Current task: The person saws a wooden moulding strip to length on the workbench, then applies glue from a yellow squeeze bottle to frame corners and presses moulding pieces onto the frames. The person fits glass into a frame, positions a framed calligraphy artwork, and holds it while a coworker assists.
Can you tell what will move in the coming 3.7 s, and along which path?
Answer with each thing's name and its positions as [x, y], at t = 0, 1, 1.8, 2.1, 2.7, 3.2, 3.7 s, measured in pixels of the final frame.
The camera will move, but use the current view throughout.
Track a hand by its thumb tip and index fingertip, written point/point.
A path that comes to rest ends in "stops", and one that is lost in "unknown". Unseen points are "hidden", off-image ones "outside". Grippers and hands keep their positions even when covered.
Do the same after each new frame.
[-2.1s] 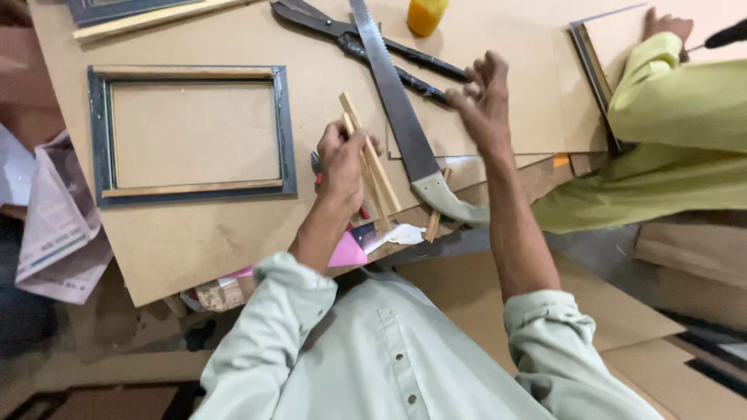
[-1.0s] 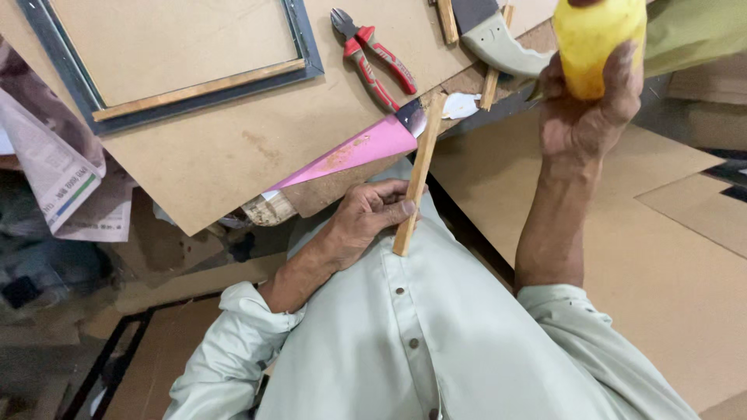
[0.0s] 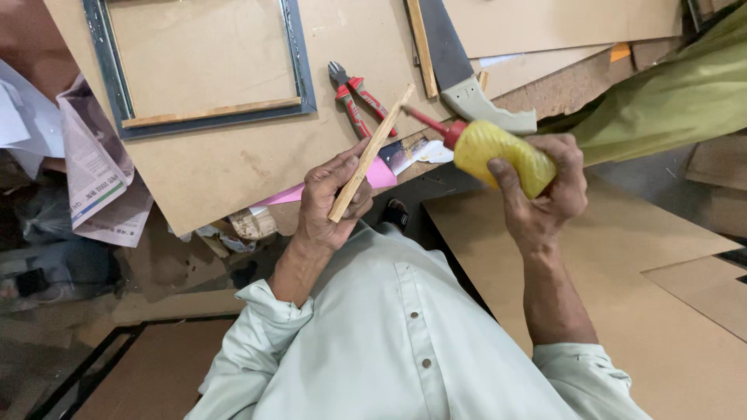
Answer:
yellow glue bottle with red nozzle: [502, 157] [514, 165] [455, 229] [450, 209] [456, 132] outside outside
short wooden moulding strip: [372, 153] [376, 149] [371, 124] [364, 115] [334, 105] [346, 43] [361, 13]
left hand: [352, 163]/[373, 142] [353, 160]/[377, 138] [347, 141]/[371, 117] [335, 130]/[359, 106] [301, 113]/[334, 93] [331, 67]/[341, 49] [328, 43]/[328, 32]
right hand: [493, 153]/[527, 141] [510, 160]/[547, 153] [462, 216]/[494, 202] [447, 216]/[476, 201] [456, 127]/[495, 119] outside outside

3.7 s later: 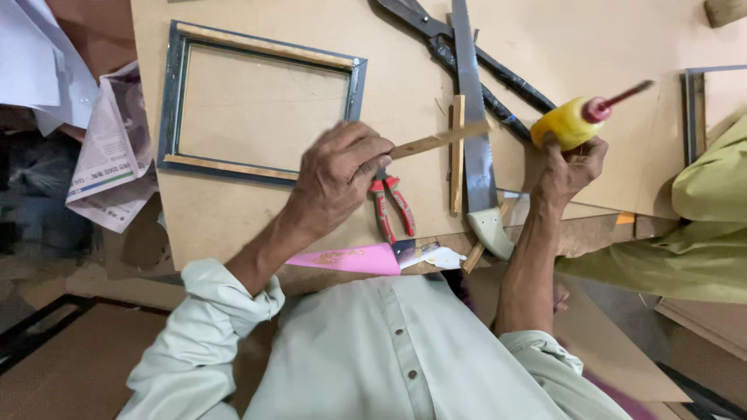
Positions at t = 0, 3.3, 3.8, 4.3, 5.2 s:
yellow glue bottle with red nozzle: [570, 124] [569, 167] [569, 167] [593, 154] [443, 397]
short wooden moulding strip: [420, 145] [352, 131] stops
short wooden moulding strip: [456, 155] [456, 155] [456, 155] [441, 166] [335, 278]
right hand: [548, 132]/[576, 130] [351, 205]/[347, 183] [526, 224]/[562, 212] [561, 160]/[606, 143] [436, 387]/[476, 408]

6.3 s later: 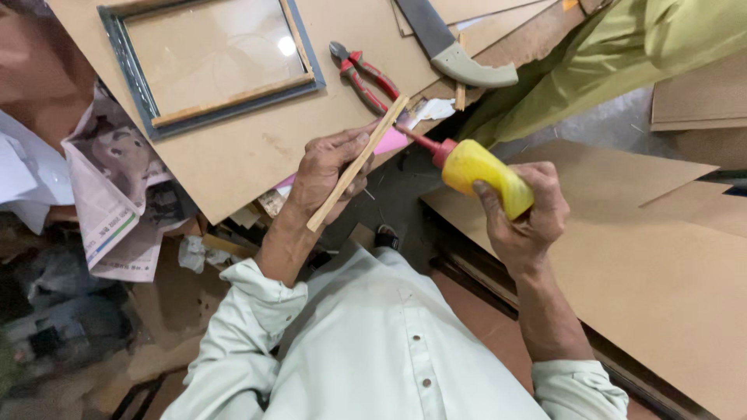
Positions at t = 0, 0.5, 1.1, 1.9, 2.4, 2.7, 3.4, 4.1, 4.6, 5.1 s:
yellow glue bottle with red nozzle: [486, 177] [496, 165] [456, 205] [434, 212] [407, 243] [396, 242] [525, 10] outside outside outside
short wooden moulding strip: [357, 163] [360, 161] [353, 152] [346, 147] [342, 143] [339, 142] [292, 110] [180, 65] [53, 104] [45, 120]
left hand: [364, 136]/[384, 124] [364, 135]/[384, 125] [358, 128]/[378, 120] [343, 124]/[366, 110] [337, 121]/[360, 111] [334, 120]/[357, 110] [280, 93]/[296, 77] [165, 48]/[172, 50] [81, 117]/[56, 95] [73, 149]/[56, 124]
right hand: [489, 173]/[522, 171] [484, 174]/[518, 172] [465, 195]/[493, 191] [430, 225]/[458, 217] [410, 243]/[435, 231] [400, 240]/[425, 228] [529, 36]/[530, 15] outside [399, 21]/outside [400, 79]/[408, 72]

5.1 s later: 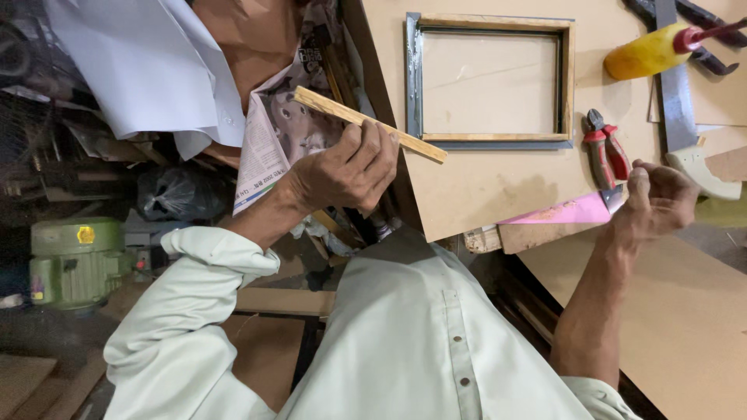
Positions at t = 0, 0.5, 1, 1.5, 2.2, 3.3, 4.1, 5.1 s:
short wooden moulding strip: [370, 125] [390, 77] [413, 82] [415, 89] [439, 43] stops
left hand: [378, 156]/[385, 134] [372, 114]/[377, 90] [397, 108]/[398, 90] [396, 105]/[397, 87] [403, 57]/[429, 40] [391, 6]/[398, 0] [393, 4]/[405, 6] [387, 74]/[391, 69]
right hand: [642, 168]/[657, 166] [573, 218]/[589, 213] [578, 239]/[589, 235] [577, 239]/[588, 238] [592, 150]/[614, 137] [578, 38]/[584, 6] [573, 45]/[589, 10] [563, 88]/[572, 58]

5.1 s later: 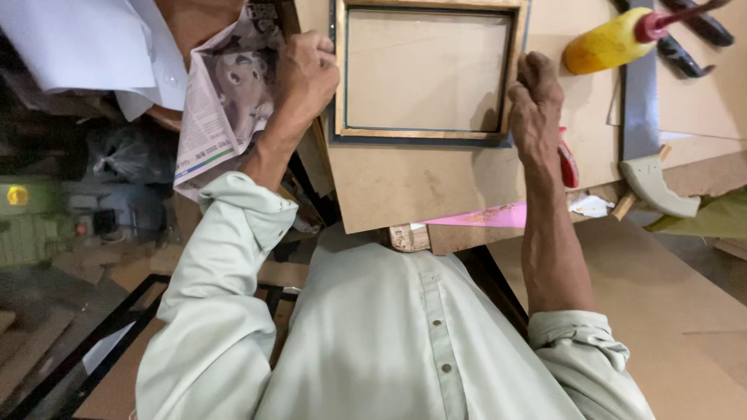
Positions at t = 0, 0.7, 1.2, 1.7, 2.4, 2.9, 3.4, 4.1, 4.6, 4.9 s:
left hand: [323, 60]/[329, 55] [420, 10]/[419, 11] outside unknown
right hand: [518, 91]/[531, 57] [427, 142]/[457, 96] [424, 142]/[458, 92] [547, 85]/[573, 47] [485, 15]/outside [493, 24]/outside [499, 32]/outside [480, 135]/[471, 114] [511, 148]/[529, 94] [517, 96]/[536, 66]

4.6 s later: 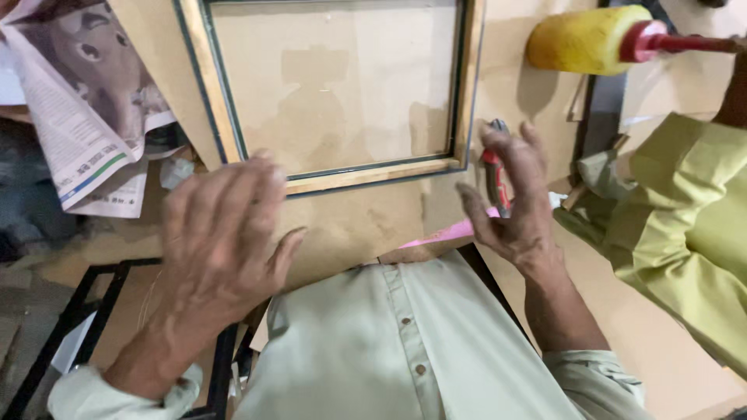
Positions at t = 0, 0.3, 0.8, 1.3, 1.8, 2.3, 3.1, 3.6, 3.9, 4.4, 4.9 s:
short wooden moulding strip: [470, 70] [470, 70] [470, 70] [470, 70] [472, 62] [506, 92] outside outside outside outside outside
short wooden moulding strip: [210, 79] [210, 79] [210, 79] [210, 79] [223, 79] [173, 75] outside outside outside outside hidden
dark grey picture frame with glass: [336, 79] [336, 79] [336, 79] [336, 79] [335, 64] [354, 85] outside outside outside outside outside
left hand: [296, 227]/[269, 173] [177, 101]/[121, 50] [185, 63]/[148, 14] [154, 35]/[154, 12] [189, 26]/[200, 13] outside unknown
right hand: [464, 189]/[486, 140] [471, 109]/[495, 61] [468, 72]/[491, 18] [465, 57]/[493, 19] [456, 42]/[481, 13] [519, 68]/[529, 21] outside outside outside unknown

